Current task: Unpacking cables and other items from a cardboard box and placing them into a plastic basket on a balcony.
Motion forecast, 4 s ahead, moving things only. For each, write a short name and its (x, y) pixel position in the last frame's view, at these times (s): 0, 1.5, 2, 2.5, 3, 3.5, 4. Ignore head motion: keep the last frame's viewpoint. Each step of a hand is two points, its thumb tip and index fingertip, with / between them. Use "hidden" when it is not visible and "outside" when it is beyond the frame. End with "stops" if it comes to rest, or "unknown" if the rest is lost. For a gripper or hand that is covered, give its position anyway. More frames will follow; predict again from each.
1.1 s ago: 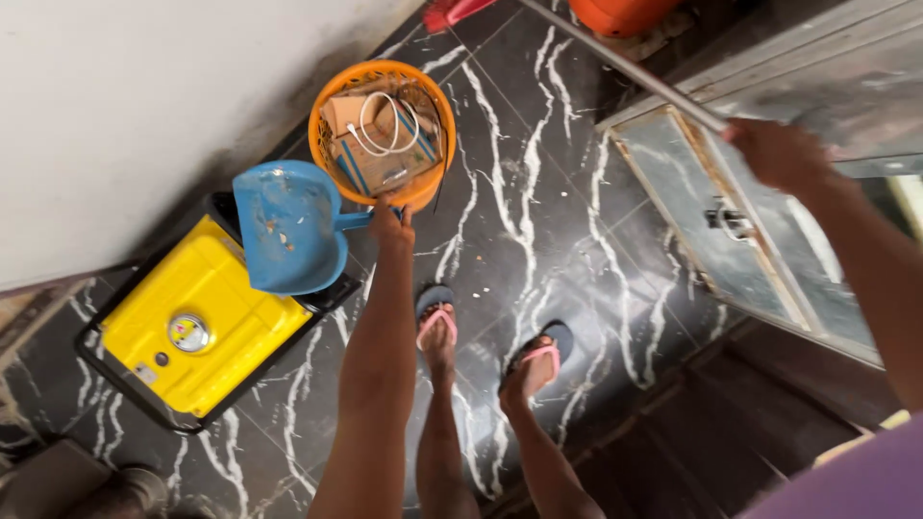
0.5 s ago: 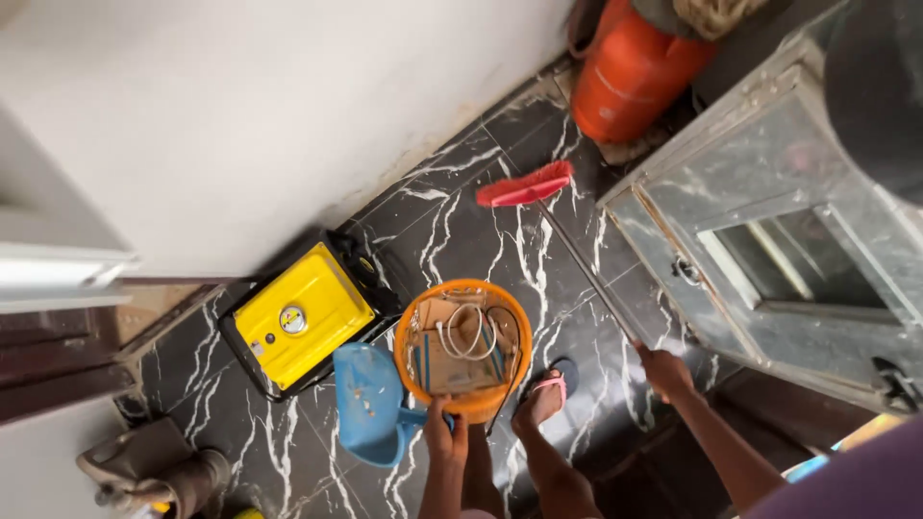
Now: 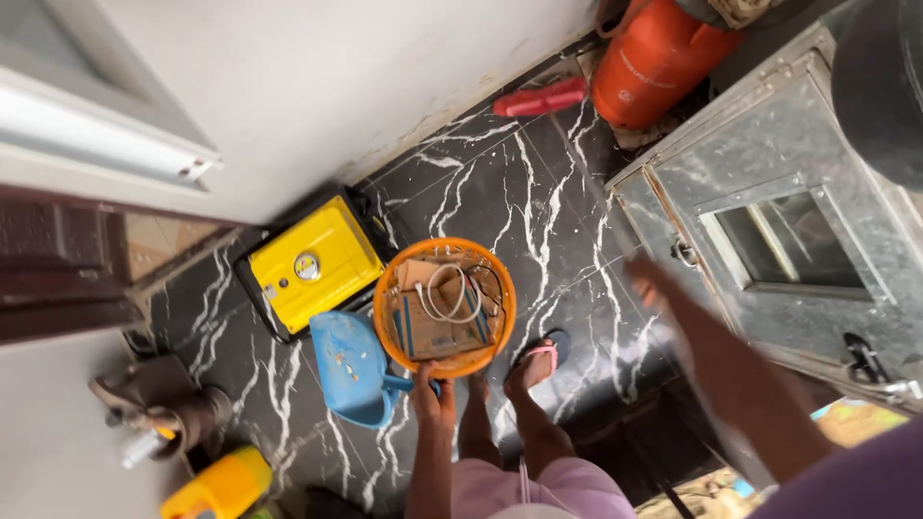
orange plastic basket with cardboard and cables: (444, 307) (367, 347) (376, 325) (373, 332) (395, 333) (406, 332) (424, 342)
blue plastic dustpan: (353, 369) (282, 438) (294, 418) (290, 425) (313, 411) (315, 402) (334, 400)
red broom with metal handle: (603, 202) (469, 177) (527, 272) (433, 195) (542, 317) (551, 179) (583, 283)
left hand: (429, 361)/(426, 359) (361, 407)/(358, 403) (370, 387)/(368, 382) (371, 394)/(369, 389) (374, 388)/(376, 379) (378, 391)/(379, 382) (389, 388)/(391, 385)
right hand: (636, 274)/(644, 277) (546, 248)/(548, 246) (611, 356)/(606, 354) (497, 249)/(504, 255) (630, 416)/(636, 420) (610, 254)/(615, 272) (631, 371)/(633, 384)

